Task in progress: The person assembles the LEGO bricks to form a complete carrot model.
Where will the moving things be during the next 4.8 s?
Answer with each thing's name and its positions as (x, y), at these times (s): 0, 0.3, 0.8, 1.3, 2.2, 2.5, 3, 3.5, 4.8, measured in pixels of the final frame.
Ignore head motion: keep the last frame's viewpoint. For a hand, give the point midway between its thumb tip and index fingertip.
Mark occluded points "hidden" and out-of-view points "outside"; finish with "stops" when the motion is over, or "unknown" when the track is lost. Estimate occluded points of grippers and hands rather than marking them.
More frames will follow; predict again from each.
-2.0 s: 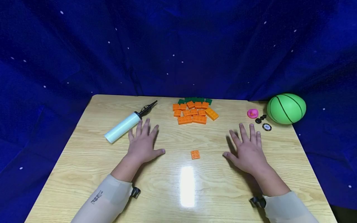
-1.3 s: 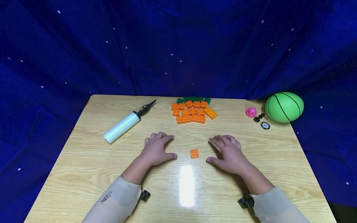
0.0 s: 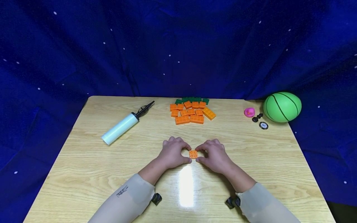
right hand: (197, 153) (198, 152) (198, 149) (198, 148) (203, 132) (206, 127) (210, 119) (211, 114) (216, 116)

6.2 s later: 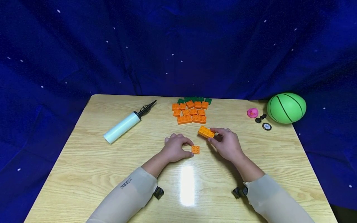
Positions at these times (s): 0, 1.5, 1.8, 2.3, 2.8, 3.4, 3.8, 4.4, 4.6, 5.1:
light orange rectangular brick: (206, 133) (196, 145) stops
right hand: (210, 133) (200, 145) (200, 146) (200, 146) (200, 147) (200, 148) (200, 143) (201, 134) (200, 131) (202, 124)

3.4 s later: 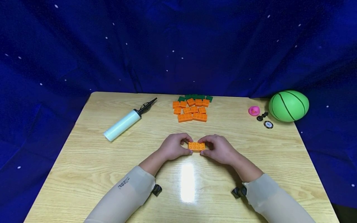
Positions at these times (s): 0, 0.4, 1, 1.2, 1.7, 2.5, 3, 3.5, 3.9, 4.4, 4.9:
orange rectangular brick: (200, 117) (200, 117) (200, 117) (200, 117) (200, 117) (200, 117) (201, 117) (203, 118) (205, 121) (206, 126) (206, 131)
right hand: (201, 146) (201, 141) (201, 132) (201, 130) (202, 122) (204, 117) (204, 117) (206, 117) (207, 120) (208, 124) (209, 130)

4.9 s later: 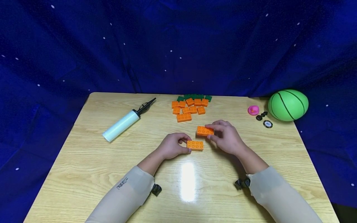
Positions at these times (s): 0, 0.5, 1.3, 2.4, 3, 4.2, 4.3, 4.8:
orange rectangular brick: (205, 131) (205, 138) (205, 143) stops
left hand: (193, 144) (193, 145) (193, 145) (193, 145) (193, 144) (187, 136) (186, 133) (183, 124)
right hand: (208, 130) (207, 137) (205, 143) stops

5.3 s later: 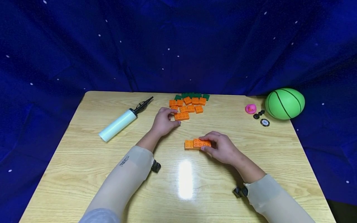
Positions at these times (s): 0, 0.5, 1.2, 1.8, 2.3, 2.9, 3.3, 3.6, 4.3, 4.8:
orange rectangular brick: (182, 116) (182, 116) (179, 120) (179, 126) (182, 134) (185, 141) stops
left hand: (181, 117) (182, 117) (179, 121) (179, 126) (182, 134) (185, 141) (185, 142) (187, 142) (188, 142) (191, 141)

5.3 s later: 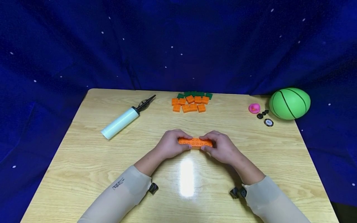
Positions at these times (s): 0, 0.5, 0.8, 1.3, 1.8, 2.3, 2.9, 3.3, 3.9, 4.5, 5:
small orange square brick: (201, 108) (201, 108) (201, 108) (201, 108) (201, 108) (201, 108) (202, 109) (204, 111) (207, 116) (207, 123) (209, 129)
right hand: (202, 142) (201, 142) (201, 138) (203, 127) (203, 119) (203, 111) (203, 108) (205, 110) (208, 115) (208, 122) (209, 128)

